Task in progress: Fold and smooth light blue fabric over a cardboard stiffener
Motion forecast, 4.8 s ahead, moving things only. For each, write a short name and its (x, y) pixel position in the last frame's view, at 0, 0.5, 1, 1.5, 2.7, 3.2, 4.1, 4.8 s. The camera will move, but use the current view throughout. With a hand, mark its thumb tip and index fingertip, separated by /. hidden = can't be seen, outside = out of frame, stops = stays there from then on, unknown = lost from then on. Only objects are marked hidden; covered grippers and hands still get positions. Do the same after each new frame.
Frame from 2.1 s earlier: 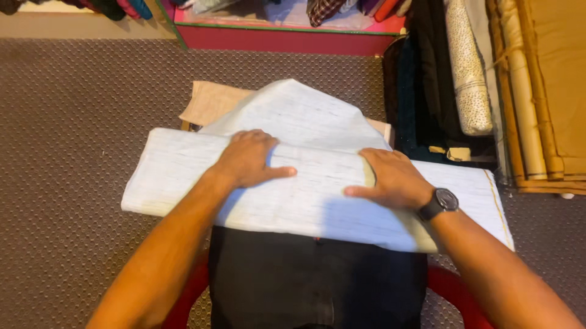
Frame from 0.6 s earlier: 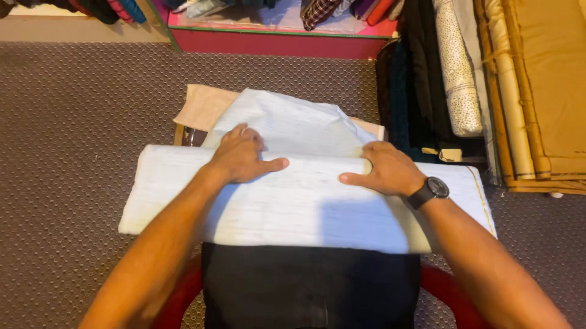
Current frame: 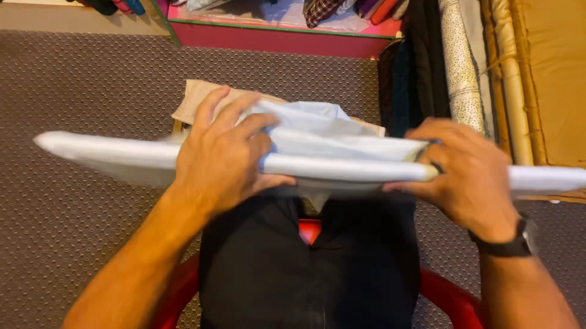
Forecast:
light blue fabric: (316, 160) (311, 183) (308, 199) (315, 125) (317, 159) (315, 176) (319, 171) (313, 189)
left hand: (292, 182)/(264, 147) (292, 220)/(278, 191) (291, 202)/(266, 184) (269, 158)/(263, 154) (288, 187)/(270, 163) (297, 232)/(279, 212) (291, 179)/(266, 143) (295, 200)/(279, 164)
right hand: (387, 188)/(416, 170) (357, 239)/(365, 207) (349, 206)/(368, 199) (391, 172)/(416, 169) (392, 174)/(423, 178) (370, 247)/(363, 226) (379, 183)/(404, 170) (337, 220)/(347, 173)

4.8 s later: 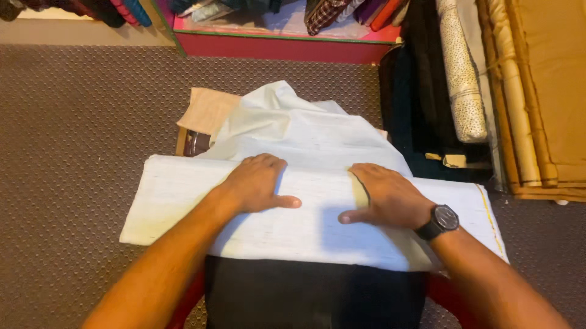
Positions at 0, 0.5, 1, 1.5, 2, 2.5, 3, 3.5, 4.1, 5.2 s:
light blue fabric: (316, 192) (314, 197) (322, 124) (318, 191) (315, 199) (324, 126) (313, 186) (312, 188) (312, 176) (314, 194)
left hand: (298, 203)/(282, 168) (298, 203)/(272, 185) (275, 158)/(266, 155) (298, 247)/(297, 193) (290, 195)/(270, 179) (271, 154)/(278, 124) (267, 233)/(273, 228) (204, 233)/(219, 204) (193, 128)/(191, 124) (254, 169)/(253, 157)
right hand: (340, 221)/(350, 175) (346, 206)/(364, 193) (409, 165)/(416, 172) (357, 256)/(351, 206) (343, 206)/(360, 193) (398, 158)/(421, 157) (363, 255)/(358, 237) (429, 235)/(416, 220) (432, 157)/(453, 150) (394, 187)/(394, 171)

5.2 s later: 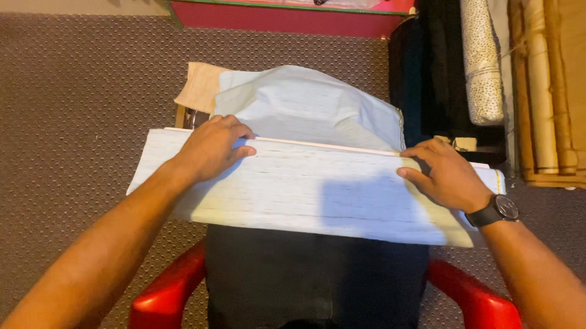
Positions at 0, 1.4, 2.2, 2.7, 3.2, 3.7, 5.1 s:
light blue fabric: (316, 178) (319, 189) (321, 199) (306, 170) (306, 201) (314, 282) (332, 266)
pale pink cardboard stiffener: (320, 146) (323, 160) (330, 175) (326, 267) (320, 287) (327, 215) (315, 230)
left hand: (254, 152)/(252, 138) (232, 183)/(217, 155) (188, 214)/(187, 178) outside/(167, 273) (132, 271)/(112, 274) (71, 213)/(84, 209) (189, 277)/(202, 264)
right hand: (401, 173)/(402, 155) (420, 196)/(429, 185) (473, 230)/(484, 209) (524, 323)/(494, 274) (500, 301)/(519, 270) (579, 230)/(562, 207) (483, 302)/(478, 302)

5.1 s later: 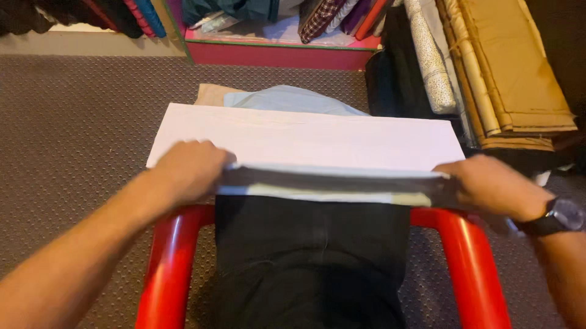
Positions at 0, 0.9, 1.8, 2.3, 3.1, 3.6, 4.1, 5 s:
light blue fabric: (325, 183) (315, 149) (310, 154) (314, 151) (320, 145) (317, 142) (320, 138) (325, 130)
pale pink cardboard stiffener: (309, 142) (315, 116) (309, 121) (313, 121) (317, 114) (316, 114) hidden hidden
left hand: (212, 175)/(221, 172) (229, 120)/(217, 110) (177, 115)/(165, 118) (280, 198)/(289, 162) (300, 173)/(313, 150) (287, 161)/(299, 140) (279, 162)/(287, 154) (304, 133)/(290, 115)
right hand: (444, 192)/(442, 195) (395, 133)/(408, 129) (453, 137)/(456, 143) (360, 200)/(358, 159) (338, 175)/(348, 140) (350, 168)/(333, 145) (367, 171)/(348, 153) (354, 135)/(359, 123)

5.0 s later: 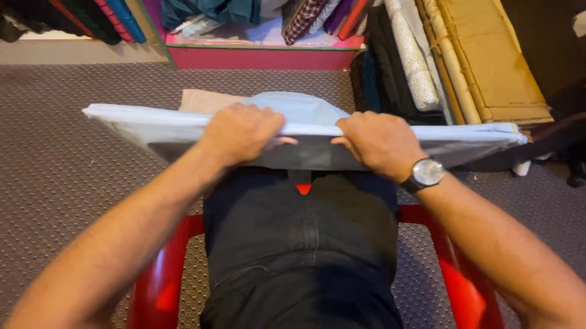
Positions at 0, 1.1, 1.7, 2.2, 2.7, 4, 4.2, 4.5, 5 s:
light blue fabric: (309, 137) hidden (298, 161) (290, 155) (290, 157) (290, 156) (295, 140) (288, 138) (290, 148)

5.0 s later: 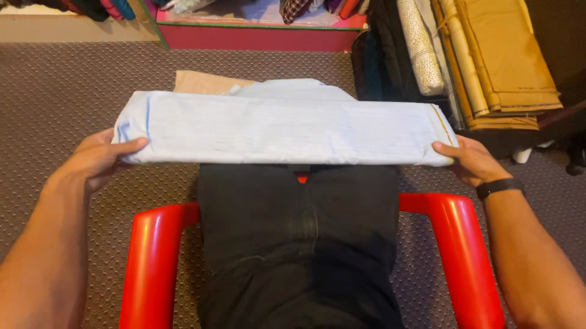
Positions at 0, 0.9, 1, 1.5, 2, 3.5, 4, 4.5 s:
left hand: (146, 146)/(142, 132) (126, 144)/(116, 135) (123, 153)/(110, 140) (113, 174)/(116, 160) (145, 167)/(131, 151) (125, 154)/(125, 154) (134, 168)/(120, 162) (119, 163)/(110, 165)
right hand: (435, 149)/(428, 139) (432, 172)/(427, 142) stops

